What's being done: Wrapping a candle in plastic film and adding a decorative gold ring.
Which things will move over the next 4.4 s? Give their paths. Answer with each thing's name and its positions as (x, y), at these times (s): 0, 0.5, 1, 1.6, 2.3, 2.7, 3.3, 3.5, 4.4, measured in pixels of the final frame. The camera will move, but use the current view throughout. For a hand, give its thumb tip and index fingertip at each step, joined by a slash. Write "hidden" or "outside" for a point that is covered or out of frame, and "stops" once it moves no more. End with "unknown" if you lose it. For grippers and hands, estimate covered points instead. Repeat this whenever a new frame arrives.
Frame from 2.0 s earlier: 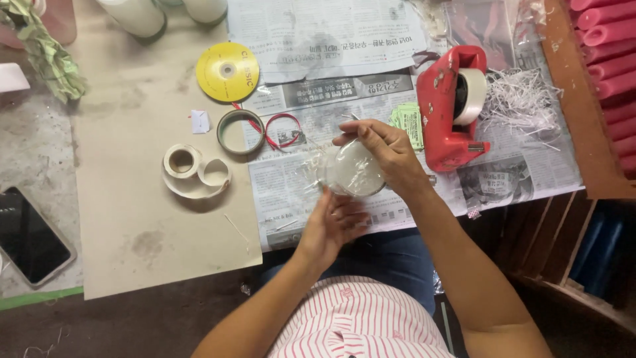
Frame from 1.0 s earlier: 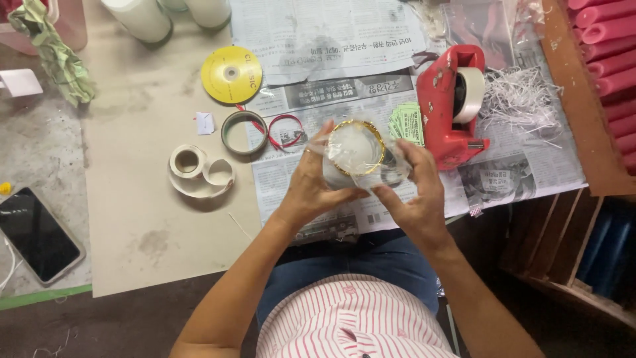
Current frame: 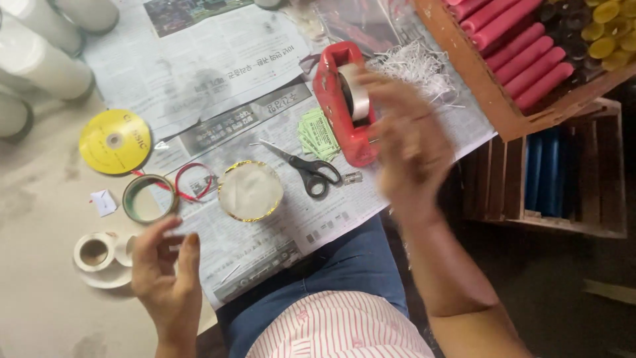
white candle with gold rim in clear plastic wrap: (251, 192) (251, 192) (251, 192) (251, 192) (251, 192) (251, 192) (251, 192) (251, 192) (262, 204)
thin white string: hidden hidden hidden hidden (421, 119) (354, 247) hidden hidden hidden
left hand: (191, 236)/(174, 222) (342, 255)/(345, 248) (390, 138)/(399, 134) (408, 66)/(415, 68) (412, 100)/(429, 98) (363, 207)/(369, 206) (312, 229)/(314, 234) (297, 243)/(294, 238) (261, 180)/(261, 180)
right hand: (381, 118)/(364, 94) (422, 74)/(421, 67) (397, 78)/(397, 83) (428, 66)/(427, 70) (487, 70)/(472, 60) (430, 174)/(418, 186) (340, 273)/(331, 260) (323, 252)/(316, 265) (259, 197)/(271, 184)

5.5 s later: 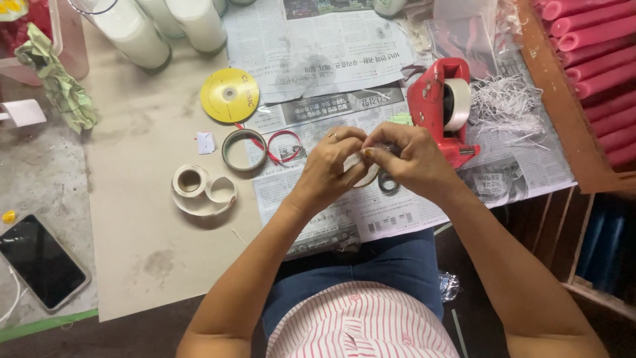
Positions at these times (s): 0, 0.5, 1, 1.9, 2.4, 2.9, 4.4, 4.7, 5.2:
white candle with gold rim in clear plastic wrap: (360, 171) (362, 167) (359, 173) (360, 167) (358, 163) (360, 168) (550, 151) (626, 231) (371, 184)
thin white string: (366, 154) (370, 147) (366, 151) (378, 156) (381, 167) (376, 184) hidden (514, 171) (374, 164)
left hand: (369, 158)/(364, 157) (364, 157)/(361, 162) (365, 157)/(360, 170) (359, 155)/(355, 164) (350, 147)/(357, 152) (359, 156)/(355, 159) (556, 168)/(528, 166) (613, 214)/(575, 228) (374, 177)/(368, 187)
right hand: (368, 155)/(363, 153) (378, 144)/(372, 150) (377, 141)/(376, 161) (371, 149)/(370, 146) (394, 171)/(389, 181) (381, 202)/(375, 211) (409, 186)/(408, 162) (435, 152)/(402, 153) (384, 159)/(373, 164)

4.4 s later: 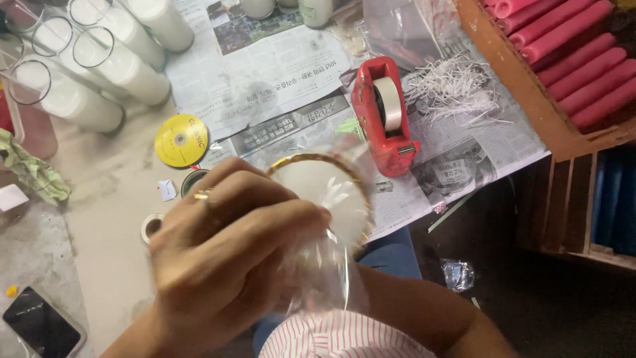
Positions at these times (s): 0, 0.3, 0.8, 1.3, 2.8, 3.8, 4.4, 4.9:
white candle with gold rim in clear plastic wrap: (320, 204) (315, 298) (282, 218) (287, 200) (292, 209) (298, 207) (278, 210) (278, 210)
thin white string: hidden (329, 214) (293, 194) (299, 181) (310, 231) (287, 243) (281, 212) (277, 189)
left hand: (296, 232)/(315, 217) (289, 296)/(330, 288) (288, 210)/(288, 219) (288, 199)/(296, 201) (289, 193)/(286, 199) (292, 186)/(280, 185) (272, 192)/(270, 202) (272, 182)/(277, 187)
right hand: (298, 222)/(303, 194) (286, 196)/(277, 195) (307, 185)/(298, 192) (323, 152)/(319, 169) (343, 245)/(334, 258) (267, 305)/(270, 305) (219, 259)/(212, 256) (289, 190)/(284, 192)

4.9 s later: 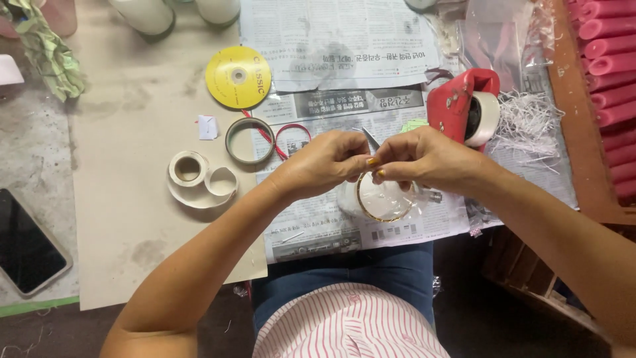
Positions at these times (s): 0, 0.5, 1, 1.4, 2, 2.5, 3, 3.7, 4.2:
thin white string: (370, 167) (365, 169) (369, 175) (371, 168) (375, 164) (384, 165) (391, 194) (393, 186) (377, 183)
left hand: (371, 159)/(370, 165) (339, 143)/(341, 140) (372, 66)/(381, 38) (367, 168)/(362, 170) (361, 162)/(368, 149) (376, 167)/(374, 162) (348, 194)/(344, 197) (361, 181)/(358, 190) (374, 227)/(376, 230)
right hand: (381, 171)/(373, 172) (379, 170)/(377, 171) (374, 170)/(373, 177) (379, 169)/(376, 169) (379, 166)/(372, 158) (382, 165)/(383, 157) (430, 189)/(427, 187) (417, 138)/(420, 152) (335, 130)/(342, 139)

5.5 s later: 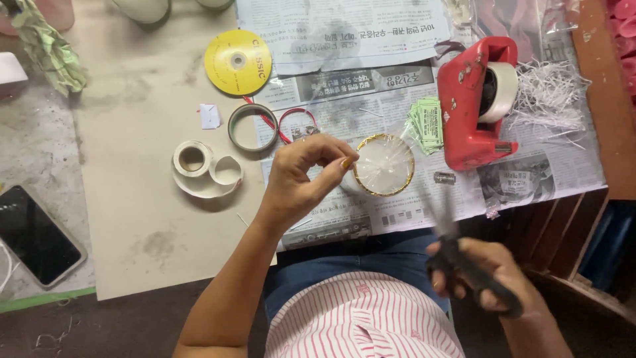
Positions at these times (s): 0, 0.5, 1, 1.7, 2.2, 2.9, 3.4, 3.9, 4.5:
black-handled scissors: (452, 251) (395, 202) (450, 189) (388, 137) stops
yellow ribbon spool: (237, 62) (237, 62) (237, 62) (237, 62) (237, 62) (267, 85) (211, 53) (198, 44) (198, 44)
thin red ribbon: (295, 125) (295, 125) (295, 125) (284, 116) (278, 151) (305, 194) (313, 225) (338, 196) (314, 177)
thin white string: (366, 162) (367, 177) hidden hidden (257, 224) stops
left hand: (351, 162)/(350, 167) (360, 183)/(356, 190) (269, 213)/(264, 192) (297, 141)/(298, 136) (276, 165)/(281, 167) (257, 90)/(262, 89) (201, 78)/(206, 66) (335, 209)/(349, 179) (390, 220)/(389, 202)
right hand: (483, 301)/(432, 244) (424, 233)/(386, 222) (445, 227)/(443, 191) (404, 194)/(401, 193) (286, 167)/(282, 155) (316, 222)/(301, 220) (359, 300)/(348, 306) (381, 232)/(363, 230) (398, 207)/(396, 199)

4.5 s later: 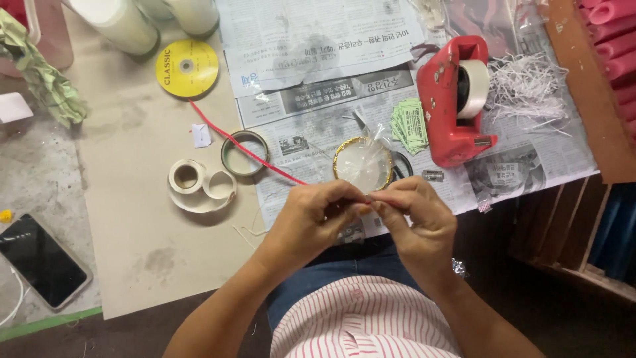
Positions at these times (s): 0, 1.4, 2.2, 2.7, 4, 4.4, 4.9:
thin red ribbon: (293, 179) (340, 146) (345, 137) (334, 139) (351, 142) (353, 142) (352, 135)
left hand: (369, 214)/(367, 198) (340, 142)/(340, 138) (346, 158)/(345, 162) (343, 166)/(340, 153) (348, 170)/(349, 176) (346, 173)/(346, 176) (343, 173)/(343, 156)
right hand: (376, 201)/(373, 194) (358, 159)/(354, 159) (362, 161)/(356, 159) (359, 156)/(353, 154) (360, 126)/(359, 126) (362, 123)/(361, 123) (390, 137)/(385, 124)

